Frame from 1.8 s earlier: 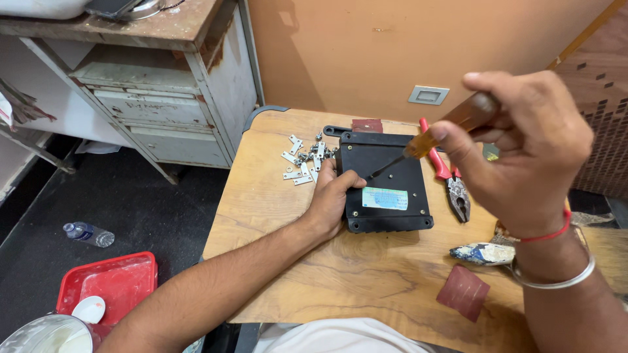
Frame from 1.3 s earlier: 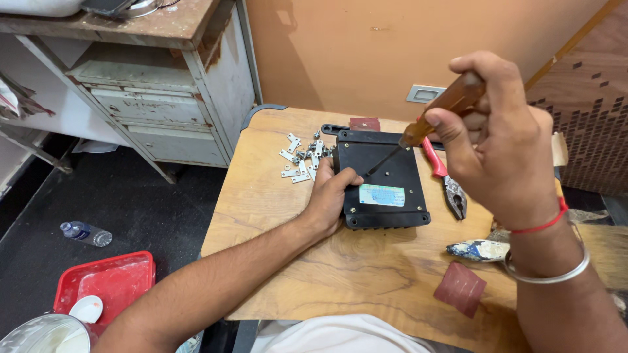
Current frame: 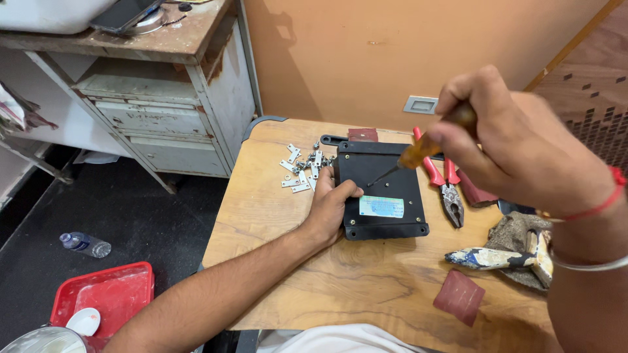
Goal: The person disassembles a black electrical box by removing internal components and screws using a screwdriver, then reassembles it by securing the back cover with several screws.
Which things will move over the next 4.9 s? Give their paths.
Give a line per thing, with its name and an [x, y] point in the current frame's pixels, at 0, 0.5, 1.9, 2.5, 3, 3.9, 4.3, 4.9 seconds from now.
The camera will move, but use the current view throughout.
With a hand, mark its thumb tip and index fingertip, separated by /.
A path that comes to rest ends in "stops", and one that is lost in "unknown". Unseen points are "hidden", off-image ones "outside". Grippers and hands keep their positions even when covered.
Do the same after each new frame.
amber-handled screwdriver: [422, 150] [423, 148] [424, 147] [422, 145] [456, 141] [401, 182] [410, 179] [405, 181]
right hand: [434, 134]/[456, 106] [443, 133]/[446, 104] [437, 117]/[455, 95] [443, 139]/[445, 103] [443, 151]/[438, 141] [395, 191]/[396, 185] stops

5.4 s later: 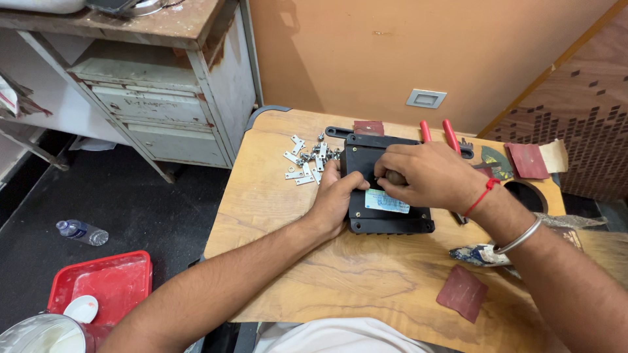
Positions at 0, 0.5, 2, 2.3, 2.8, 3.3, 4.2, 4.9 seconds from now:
black electrical box with label: [387, 189] [385, 191] [406, 217] [405, 217] [404, 217] [402, 219] [401, 217] [383, 188]
amber-handled screwdriver: [394, 176] [391, 175] [531, 91] [503, 97] [386, 112] [310, 127] [310, 120] [516, 167]
left hand: [363, 180]/[354, 167] [363, 180]/[353, 167] [380, 207]/[374, 194] [379, 206]/[373, 193] [379, 205]/[374, 190] [378, 204]/[374, 191] [378, 204]/[373, 191] [357, 188]/[348, 172]
right hand: [385, 186]/[387, 176] [388, 185]/[386, 177] [508, 111]/[507, 105] [484, 116]/[481, 111] [377, 132]/[376, 126] [306, 145]/[304, 142] [303, 135]/[297, 130] [627, 117]/[582, 156]

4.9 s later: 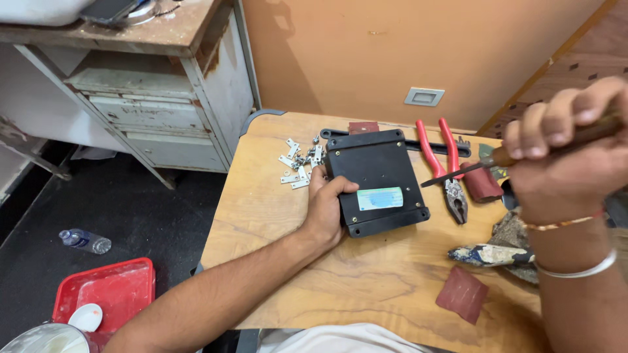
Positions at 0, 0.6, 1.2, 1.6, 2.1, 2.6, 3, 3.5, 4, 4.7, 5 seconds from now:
black electrical box with label: [377, 182] [384, 177] [382, 176] [383, 176] [384, 177] [384, 179] [378, 176] [347, 153] [348, 149] stops
amber-handled screwdriver: [510, 155] [495, 158] [489, 150] [487, 150] [484, 149] [465, 139] [477, 144] [466, 137] [471, 155] [477, 159] [472, 158]
small metal screw: [408, 189] [408, 189] [408, 189] [408, 189] [408, 189] [408, 189] [408, 189] [380, 155] [382, 149] stops
left hand: [351, 184]/[341, 168] [358, 177]/[347, 161] [357, 175]/[346, 161] [357, 175]/[346, 161] [357, 177]/[346, 163] [357, 179]/[345, 163] [353, 179]/[342, 163] [329, 160]/[311, 146] [332, 158]/[311, 142] stops
right hand: [622, 100]/[577, 141] outside/[559, 147] [621, 88]/[554, 138] [614, 81]/[547, 135] [600, 77]/[541, 125] [527, 47]/[506, 91] [528, 69]/[506, 100] [513, 136]/[516, 114] [505, 170]/[514, 151] [513, 153]/[513, 150] [508, 152]/[508, 148]

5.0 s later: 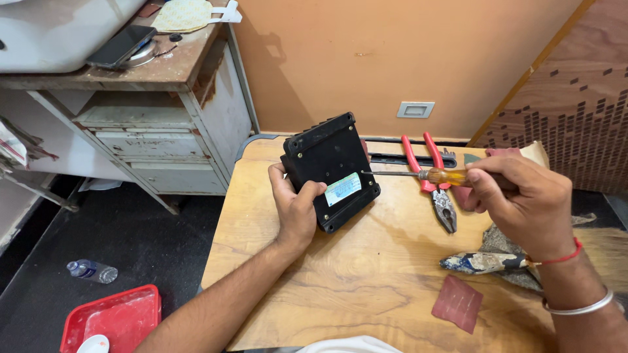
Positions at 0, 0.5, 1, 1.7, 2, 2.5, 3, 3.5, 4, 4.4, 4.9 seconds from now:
amber-handled screwdriver: [440, 176] [441, 176] [441, 179] [448, 184] [447, 185] [444, 180] [454, 176] [450, 176] [449, 176] [450, 178] [444, 178]
left hand: [318, 183]/[298, 166] [322, 187]/[301, 166] [322, 189]/[301, 167] [331, 199]/[311, 177] [329, 197]/[308, 176] [325, 194]/[302, 173] [326, 192]/[306, 172] [327, 192]/[307, 170] [326, 193]/[306, 171] [330, 197]/[311, 172] [327, 192]/[305, 172]
right hand: [471, 170]/[471, 167] [473, 169]/[475, 168] [474, 171]/[473, 171] [475, 193]/[476, 180] [475, 196]/[483, 185] [465, 183]/[482, 165] [485, 166]/[496, 165] [478, 169]/[491, 167] [476, 169]/[490, 168] [475, 179]/[492, 172] [480, 189]/[494, 160]

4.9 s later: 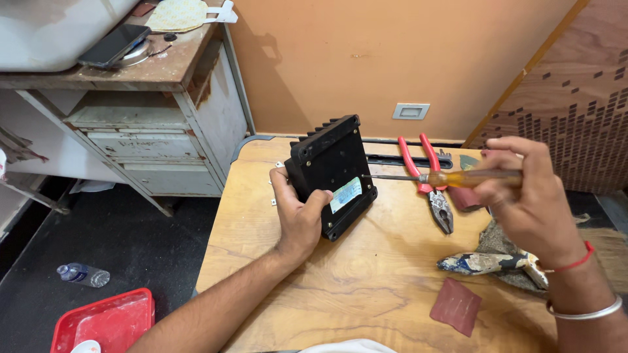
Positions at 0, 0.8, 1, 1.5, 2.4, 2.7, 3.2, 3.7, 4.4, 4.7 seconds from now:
right hand: [477, 190]/[491, 161] [483, 177]/[490, 162] [483, 197]/[488, 180] [484, 190]/[505, 159] [481, 191]/[495, 160] [479, 178]/[490, 156] [483, 182]/[491, 153] [482, 180]/[501, 154] [486, 186]/[504, 157] [483, 180]/[502, 164]

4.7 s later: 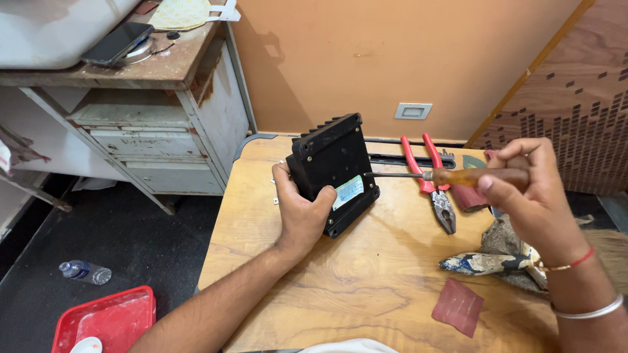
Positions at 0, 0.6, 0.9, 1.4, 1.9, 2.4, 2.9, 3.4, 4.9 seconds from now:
black electrical box with label: [335, 175] [336, 174] [336, 174] [316, 160] [317, 158] [344, 176] [360, 187] [365, 189] [362, 192]
amber-handled screwdriver: [444, 176] [454, 176] [457, 174] [456, 175] [406, 190] [410, 231] stops
small metal screw: [366, 175] [369, 174] [369, 175] [353, 158] [354, 157] [382, 181] [403, 194] [407, 195] hidden
left hand: [327, 188]/[305, 164] [328, 187]/[305, 168] [328, 187]/[304, 169] [302, 168]/[280, 154] [296, 166]/[282, 154] [327, 186]/[309, 163] [333, 201]/[355, 173] [338, 203]/[370, 184] [343, 208]/[356, 186]
right hand: [487, 179]/[506, 163] [478, 189]/[492, 169] [479, 187]/[486, 186] [478, 178]/[489, 172] [400, 203]/[418, 198] [400, 196]/[405, 187] [405, 202]/[393, 172] [408, 204]/[393, 174] [406, 200]/[406, 192]

